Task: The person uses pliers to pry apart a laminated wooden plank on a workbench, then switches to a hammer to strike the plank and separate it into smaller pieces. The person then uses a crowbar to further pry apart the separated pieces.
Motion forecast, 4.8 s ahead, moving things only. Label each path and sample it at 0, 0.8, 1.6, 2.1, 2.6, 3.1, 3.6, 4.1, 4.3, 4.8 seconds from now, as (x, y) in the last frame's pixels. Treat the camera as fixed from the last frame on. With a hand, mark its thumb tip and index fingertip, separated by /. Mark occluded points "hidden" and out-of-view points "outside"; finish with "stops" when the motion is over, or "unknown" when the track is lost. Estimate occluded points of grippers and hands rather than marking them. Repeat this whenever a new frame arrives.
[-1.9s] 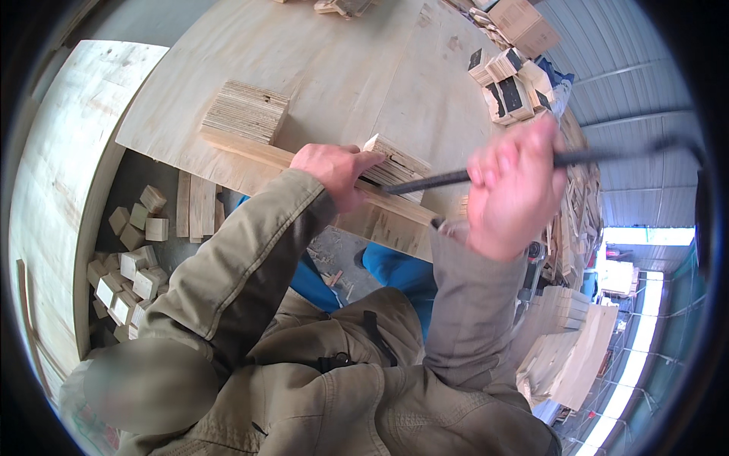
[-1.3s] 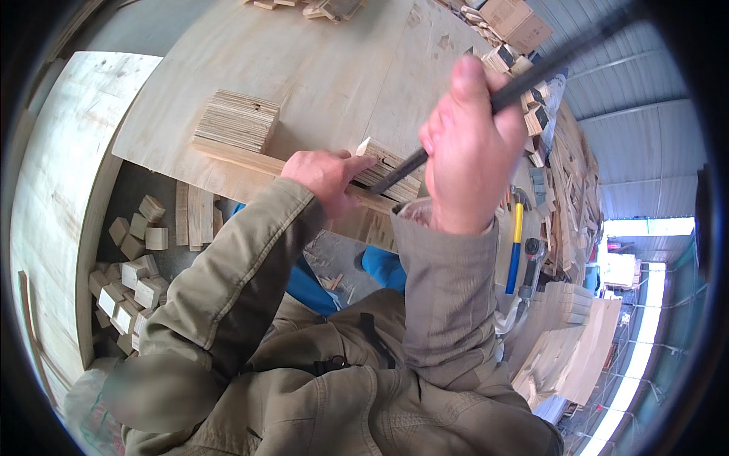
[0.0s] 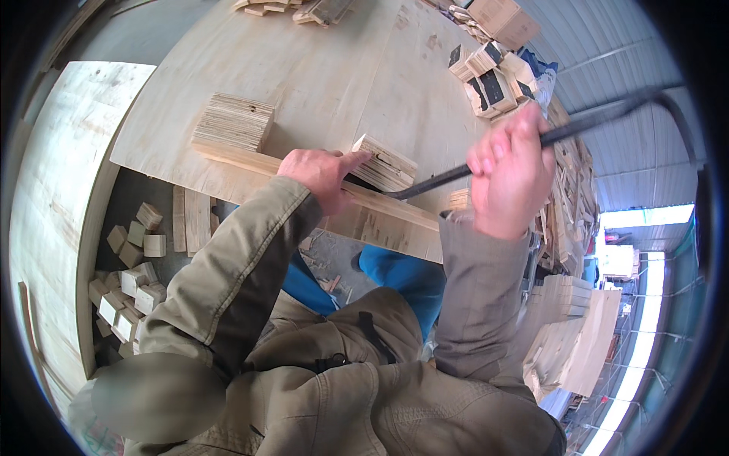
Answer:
black metal crowbar: (535, 141) (544, 230) (500, 311) (527, 123) (542, 177) (538, 204) (539, 206) (527, 211) (526, 226) (511, 267)
laminated wood block: (233, 124) (233, 124) (233, 124) (233, 124) (233, 124) (233, 124) (245, 117) (249, 115) (252, 114) (255, 114)
left hand: (346, 196)/(364, 155) (353, 203)/(359, 156) (354, 204)/(358, 157) (354, 200)/(358, 156) (350, 203)/(359, 154) (344, 205)/(329, 164) (282, 123)/(273, 92) (275, 112)/(267, 106) stops
right hand: (531, 102)/(513, 126) (540, 202)/(514, 212) (520, 306)/(494, 294) (512, 93)/(502, 123) (622, 154)/(603, 149) (634, 188)/(614, 195) (635, 185)/(615, 197) (633, 187)/(619, 203) (633, 214)/(618, 227) (618, 288)/(596, 300)

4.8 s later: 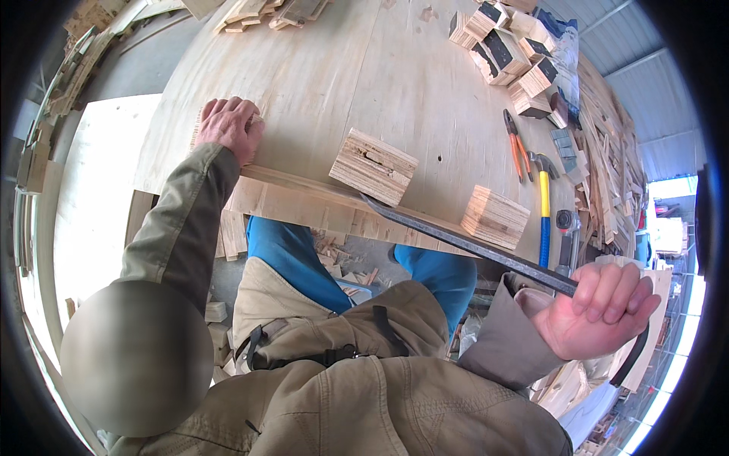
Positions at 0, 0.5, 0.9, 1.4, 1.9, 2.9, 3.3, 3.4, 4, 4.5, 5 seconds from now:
black metal crowbar: (518, 266) (486, 246) (490, 254) (485, 245) (491, 252) (602, 313) (614, 271) (620, 253) (578, 199) (574, 201) (547, 173)
laminated wood block: (374, 168) (386, 137) stops
laminated wood block: (226, 135) (232, 131) (244, 134) (230, 131) stops
left hand: (259, 123)/(252, 115) (269, 119)/(255, 116) (268, 120)/(255, 116) (271, 119)/(259, 109) (241, 125)/(233, 99) (332, 196)/(321, 185) (334, 199)/(324, 183) (347, 202)/(336, 183) (356, 214)/(338, 198) stops
right hand: (655, 296)/(625, 314) (608, 296)/(582, 302) (595, 301)/(570, 303) (604, 294)/(577, 295) (597, 289)/(573, 295) unknown

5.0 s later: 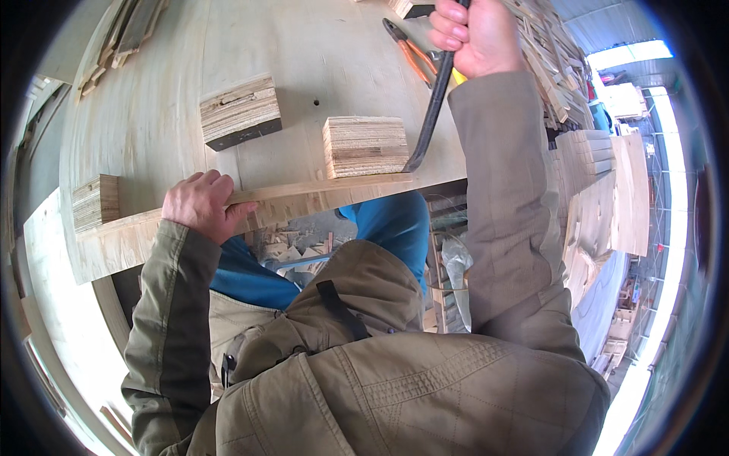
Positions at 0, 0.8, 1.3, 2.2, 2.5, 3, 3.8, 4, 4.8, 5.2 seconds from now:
black metal crowbar: (447, 63) (551, 126) (558, 238) (532, 93) (525, 89) (487, 51) (515, 265) (533, 243) (504, 61) (524, 129)
right hand: outside (627, 115)/(568, 114) (617, 245)/(576, 241) (594, 37)/(550, 72) (578, 23)/(545, 63) outside/(499, 25) (586, 294)/(545, 276) (602, 250)/(557, 243) outside/(497, 39) (583, 84)/(539, 115)

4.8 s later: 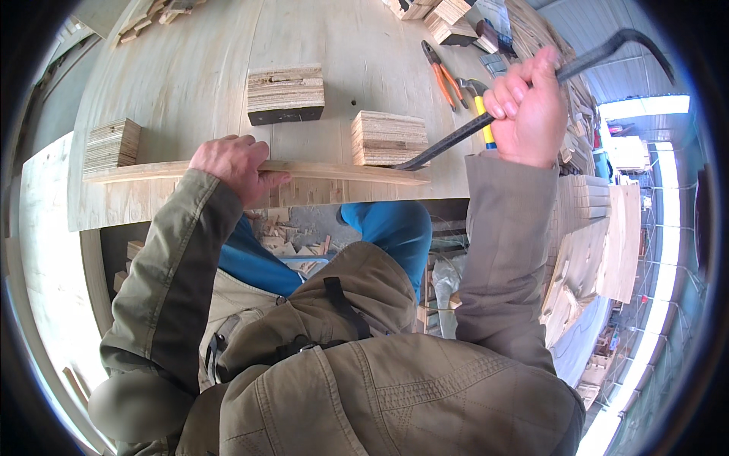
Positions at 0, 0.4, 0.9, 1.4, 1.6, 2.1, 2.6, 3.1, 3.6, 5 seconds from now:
black metal crowbar: (530, 95) (539, 151) (493, 225) (487, 222) (481, 216) (478, 213) (556, 244) (560, 276) (559, 288) (466, 157)
long wooden plank: (273, 169) (274, 170) (273, 169) (272, 166) (247, 169) (242, 163) (252, 163) (260, 89) (314, 166) (213, 233)
laminated wood block: (113, 146) (113, 146) (113, 146) (113, 146) (113, 146) (113, 146) (113, 146) (111, 144) (143, 150) (169, 147)
left hand: (282, 178)/(251, 166) (280, 181)/(250, 168) (282, 179)/(250, 166) (283, 174)/(255, 161) (291, 175)/(260, 160) (291, 174)/(263, 159) (286, 171)/(262, 156) (285, 112)/(249, 95) (353, 176)/(327, 158) (362, 235)/(361, 163)
right hand: (555, 49)/(528, 76) (589, 120)/(552, 141) (522, 209)/(499, 214) (510, 208)/(489, 212) (513, 204)/(489, 211) (515, 203)/(487, 205) (601, 255)/(571, 248) (598, 286)/(572, 280) (592, 288)/(567, 285) (386, 234)/(361, 145)

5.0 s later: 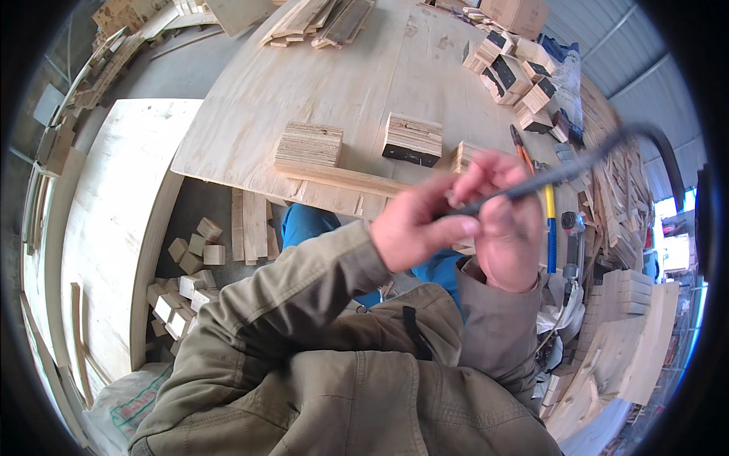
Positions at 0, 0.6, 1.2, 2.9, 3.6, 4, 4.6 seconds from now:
black metal crowbar: (535, 184) (162, 140) (207, 87) (285, 65) (360, 57) (342, 50) (287, 48)
long wooden plank: (393, 189) (412, 194) (413, 208) (409, 208) (407, 215) (406, 206) (407, 202)
left hand: (472, 226)/(475, 189) (162, 135)/(184, 118) (141, 64)/(205, 59) (292, 1)/(280, 55) (402, 15)/(374, 35) outside/(349, 28) outside/(283, 34)
right hand: (501, 199)/(487, 168) (428, 208)/(435, 189) (419, 218)/(428, 211) (416, 219)/(426, 210) (417, 221)/(425, 214) (415, 214)/(423, 208) (415, 211)/(426, 203)

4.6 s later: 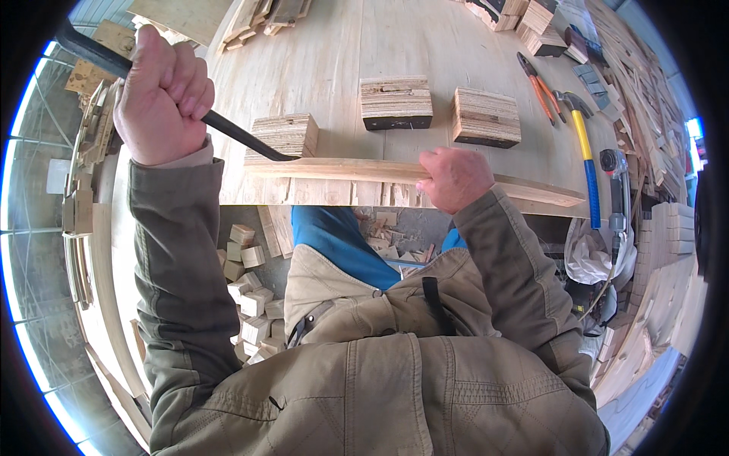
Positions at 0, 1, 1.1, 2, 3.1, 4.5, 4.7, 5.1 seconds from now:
black metal crowbar: (171, 95) (163, 121) (166, 124) (233, 48) (174, 171) (230, 210) (225, 205) (184, 201)
left hand: (145, 30)/(160, 83) (128, 68)/(156, 117) (130, 70)/(158, 118) outside/(224, 31) (143, 134)/(168, 171) (213, 189)/(234, 210) (199, 185)/(220, 205) (137, 201)/(165, 219)
right hand: (421, 184)/(432, 171) (420, 191)/(427, 178) (420, 191)/(426, 179) (421, 191)/(426, 180) (419, 190)/(427, 179) (402, 189)/(430, 175) stops

